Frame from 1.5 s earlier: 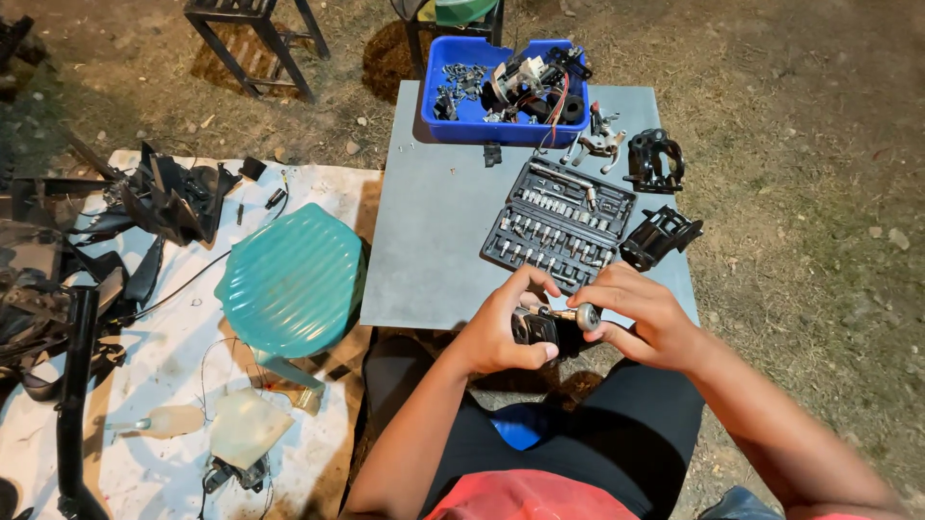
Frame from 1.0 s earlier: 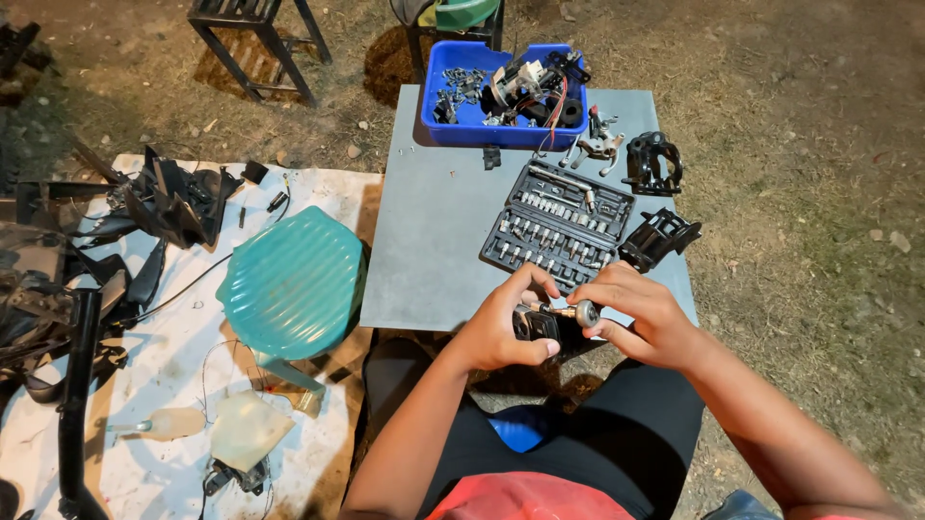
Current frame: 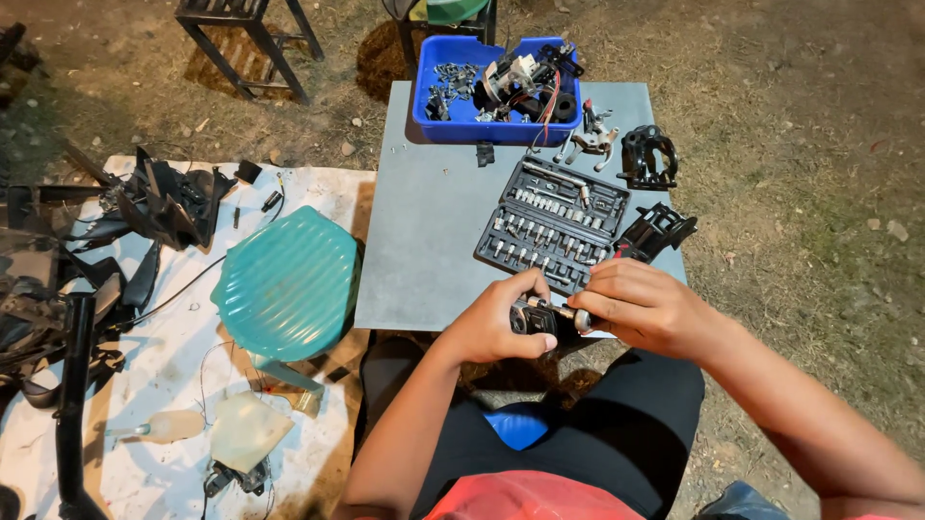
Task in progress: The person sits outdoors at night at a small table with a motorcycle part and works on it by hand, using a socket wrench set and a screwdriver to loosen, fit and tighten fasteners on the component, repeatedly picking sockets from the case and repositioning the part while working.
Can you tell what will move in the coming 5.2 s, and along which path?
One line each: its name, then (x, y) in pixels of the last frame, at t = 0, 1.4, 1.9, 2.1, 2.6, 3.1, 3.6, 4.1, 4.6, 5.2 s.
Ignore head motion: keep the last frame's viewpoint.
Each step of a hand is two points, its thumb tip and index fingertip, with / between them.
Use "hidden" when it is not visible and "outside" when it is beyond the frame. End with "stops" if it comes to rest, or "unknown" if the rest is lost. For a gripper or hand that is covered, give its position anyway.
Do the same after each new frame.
small black and silver motorcycle part: (533, 318) (538, 304) (535, 314) (534, 317) (534, 305) (508, 294) (451, 247) (452, 247) (438, 248) (438, 248)
ratchet wrench with red and black handle: (585, 315) (578, 314) (579, 309) (578, 312) (573, 318) (557, 333) (569, 294) (580, 286) (572, 295) (590, 294)
small chrome bit socket: (565, 313) (561, 299) (560, 305) (559, 308) (554, 307) (537, 295) (553, 262) (567, 251) (557, 264) (497, 295)
left hand: (546, 344)/(539, 307) (553, 326)/(530, 290) (548, 340)/(530, 298) (547, 344)/(533, 307) (547, 330)/(524, 295) (525, 310)/(503, 283) (467, 258)/(441, 248) (468, 256)/(444, 245) (492, 278)/(481, 264) (523, 287)/(518, 287)
right hand: (598, 316)/(579, 297) (576, 319)/(570, 292) (577, 321)/(573, 292) (577, 324)/(572, 296) (566, 331)/(563, 307) (557, 288)/(538, 302) (578, 259)/(556, 262) (591, 251)/(571, 245) (583, 263)/(566, 257) (603, 261)/(580, 256)

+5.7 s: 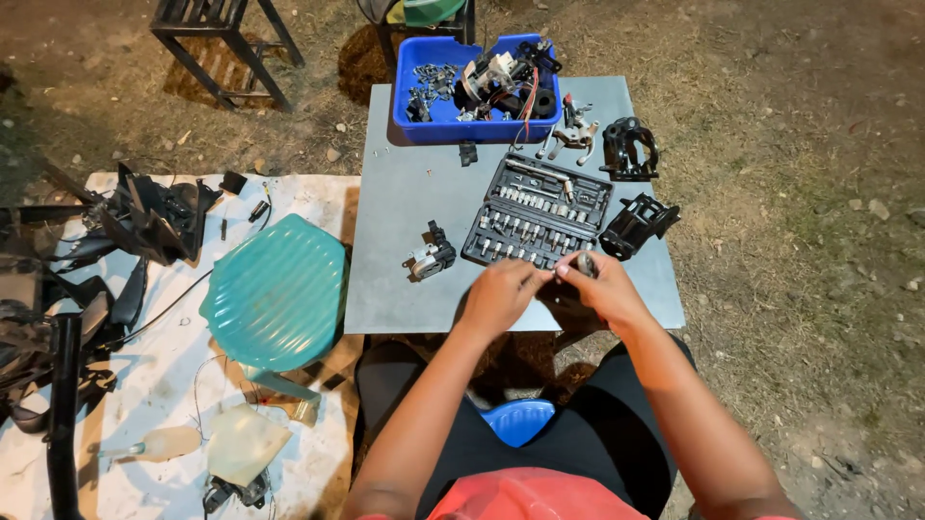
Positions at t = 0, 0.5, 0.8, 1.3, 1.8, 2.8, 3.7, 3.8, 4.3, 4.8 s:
ratchet wrench with red and black handle: (585, 267) (553, 228) (548, 225) (561, 218) (558, 214) (565, 242) (570, 262) (568, 261) (571, 257) (562, 251)
small chrome bit socket: hidden hidden (497, 229) (487, 244) (487, 236) (520, 246) (539, 234) (541, 235) (543, 238) (541, 230)
left hand: (542, 277)/(540, 277) (517, 239)/(520, 232) (500, 235)/(503, 219) (491, 242)/(501, 233) (494, 237)/(498, 228) (519, 247)/(521, 241) (532, 241)/(534, 236) (533, 243)/(535, 237) (536, 243)/(538, 237) (535, 235)/(536, 229)
right hand: (560, 270)/(557, 274) (545, 236)/(549, 231) (538, 233)/(550, 219) (548, 230)/(561, 222) (544, 233)/(554, 222) (566, 231)/(558, 230) (575, 237)/(560, 230) (572, 237)/(560, 231) (574, 235)/(561, 228) (563, 229)/(550, 231)

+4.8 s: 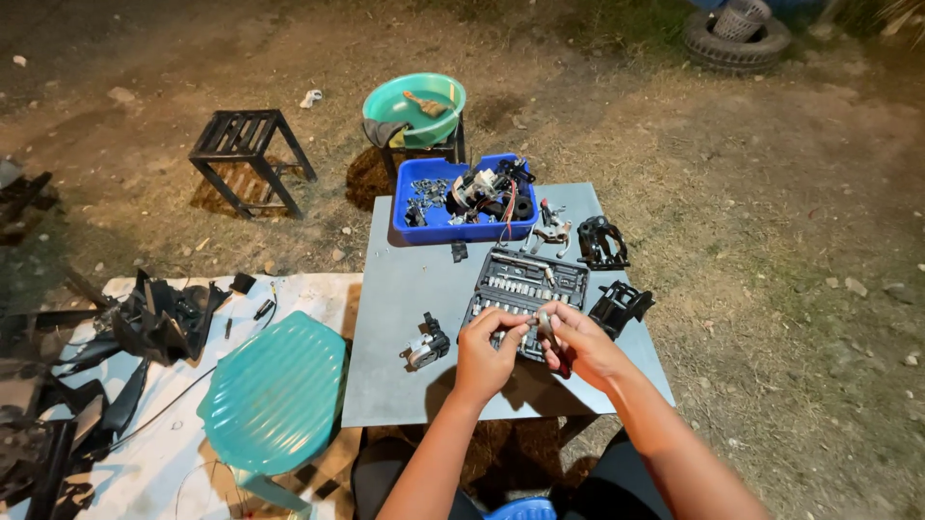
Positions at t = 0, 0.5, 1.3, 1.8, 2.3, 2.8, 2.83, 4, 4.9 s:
small black and silver motorcycle part: (426, 345) (426, 345) (442, 351) (453, 357) (487, 372) (500, 365) (501, 365) (513, 375) (516, 364)
ratchet wrench with red and black handle: (551, 339) (527, 340) (516, 324) (516, 318) (578, 324) (579, 329) (580, 330) (541, 353) (556, 351)
small chrome bit socket: (529, 321) (513, 329) (496, 299) (497, 303) (554, 300) (555, 311) (555, 308) (529, 355) (542, 354)
left hand: (524, 326)/(524, 320) (515, 336)/(510, 328) (472, 361)/(434, 300) (474, 376)/(451, 329) (490, 354)/(491, 345) (487, 355)/(491, 339) (485, 352)/(490, 338) (504, 348)/(490, 339) (519, 358)/(500, 335)
right hand: (550, 319)/(539, 321) (533, 332)/(524, 334) (507, 292)/(497, 300) (511, 302)/(499, 304) (568, 304)/(555, 305) (570, 317)/(559, 302) (570, 314)/(559, 301) (516, 365)/(526, 356) (540, 356)/(542, 350)

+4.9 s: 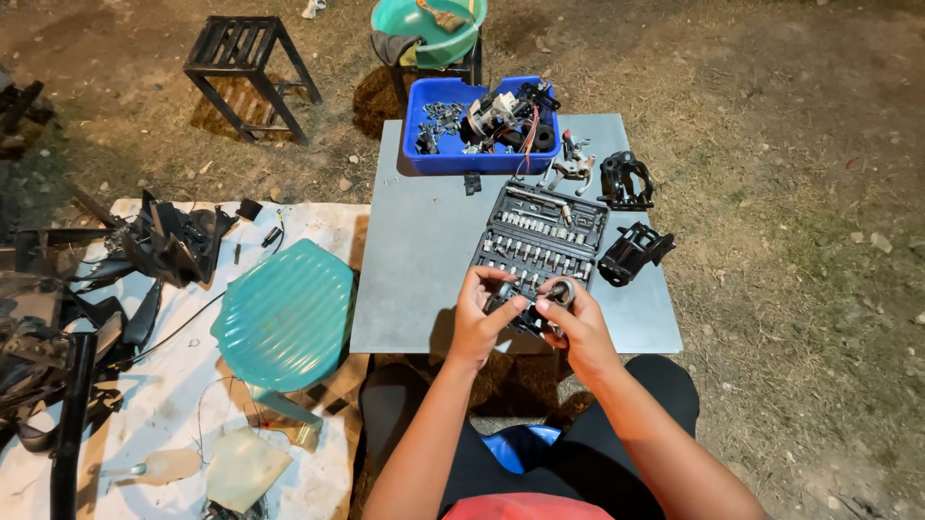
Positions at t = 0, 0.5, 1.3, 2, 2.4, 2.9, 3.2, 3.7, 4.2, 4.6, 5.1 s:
small black and silver motorcycle part: (519, 306) (512, 299) stops
ratchet wrench with red and black handle: (561, 295) (559, 301) (557, 308) (556, 309) (559, 310) (559, 311) (559, 309) (559, 308) (559, 309) (559, 308) (573, 279)
left hand: (522, 300)/(504, 277) (523, 297)/(493, 267) (499, 285)/(486, 275) (501, 281)/(496, 278) (518, 294)/(501, 274) (520, 296)/(501, 275) (520, 295)/(485, 283) (521, 294)/(490, 284) (523, 294)/(491, 277) (524, 293)/(507, 273) (517, 291)/(502, 262)
right hand: (544, 299)/(547, 293) (537, 313)/(536, 300) (527, 317)/(534, 304) (526, 317)/(533, 305) (526, 317)/(535, 302) (525, 319)/(534, 303) (525, 317)/(535, 301) (528, 315)/(536, 299) (529, 315)/(537, 299) (530, 315)/(537, 301) (579, 283)/(564, 259)

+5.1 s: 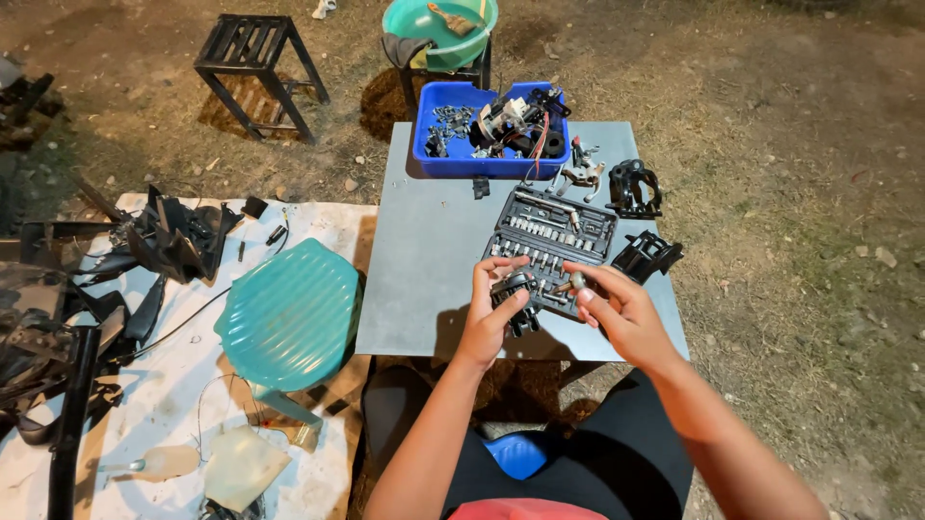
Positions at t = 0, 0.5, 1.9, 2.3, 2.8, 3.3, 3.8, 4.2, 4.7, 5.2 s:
small black and silver motorcycle part: (516, 299) (526, 305) (526, 306) (526, 309) (531, 311) (530, 320) (534, 319) (524, 316) (514, 316) (521, 329)
ratchet wrench with red and black handle: (581, 283) (582, 285) (555, 283) (552, 292) (556, 285) (554, 286) (550, 289) (551, 290) (548, 290) (549, 306)
left hand: (525, 293)/(511, 264) (540, 303)/(523, 265) (539, 295)/(524, 269) (541, 300)/(529, 275) (535, 285)/(535, 281) (536, 292)/(536, 290) (531, 287)/(528, 292) (521, 288)/(513, 290) (520, 295)/(484, 258) (539, 320)/(526, 278)
right hand: (588, 287)/(573, 262) (578, 298)/(563, 267) (572, 310)/(549, 283) (585, 309)/(553, 293) (558, 305)/(544, 280) (561, 313)/(545, 289) (551, 310)/(543, 282) (543, 304)/(542, 276) (542, 305)/(538, 278) (545, 319)/(549, 302)

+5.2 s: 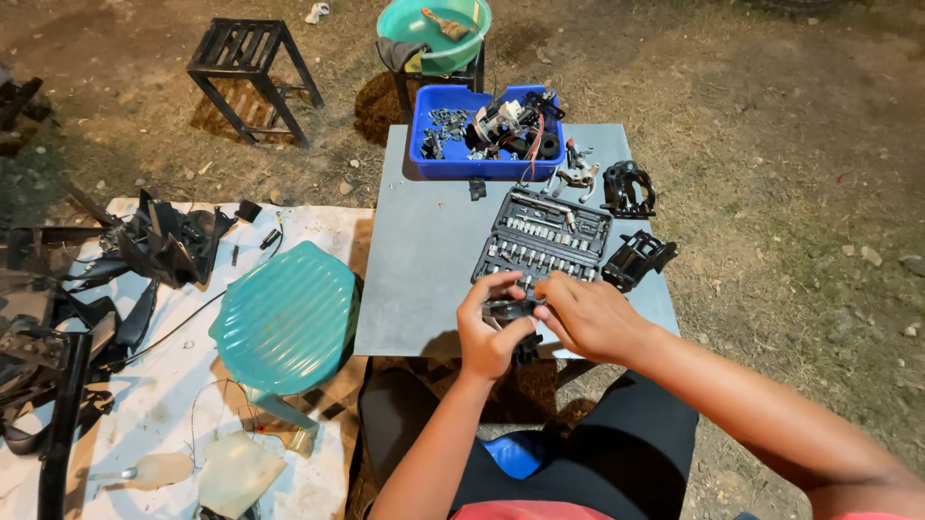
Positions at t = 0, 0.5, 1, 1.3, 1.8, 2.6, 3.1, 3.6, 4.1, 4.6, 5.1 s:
small black and silver motorcycle part: (513, 325) (515, 319) (505, 313) (500, 315) (509, 320) (494, 318) (511, 332) (522, 334) (524, 341) (518, 342) (514, 342)
ratchet wrench with red and black handle: (541, 302) (534, 300) hidden hidden hidden (535, 298) (546, 310) (550, 310) (546, 305) (554, 320) (549, 317)
left hand: (531, 316)/(517, 275) (516, 308)/(516, 287) (513, 309)/(508, 290) (509, 310)/(504, 290) (518, 313)/(519, 296) (492, 297)/(498, 280) (515, 309)/(529, 298) (521, 312)/(526, 305) (520, 315)/(520, 307) (524, 316)/(534, 306) (511, 318)/(512, 307)
right hand: (537, 315)/(541, 298) (528, 307)/(534, 297) (523, 304)/(528, 298) (522, 293)/(524, 294) (541, 287)/(535, 290) (528, 317)/(530, 279) (544, 333)/(543, 304) (545, 328)/(555, 306) (539, 317)/(552, 298) (548, 343)/(554, 319) (538, 326)/(551, 310)

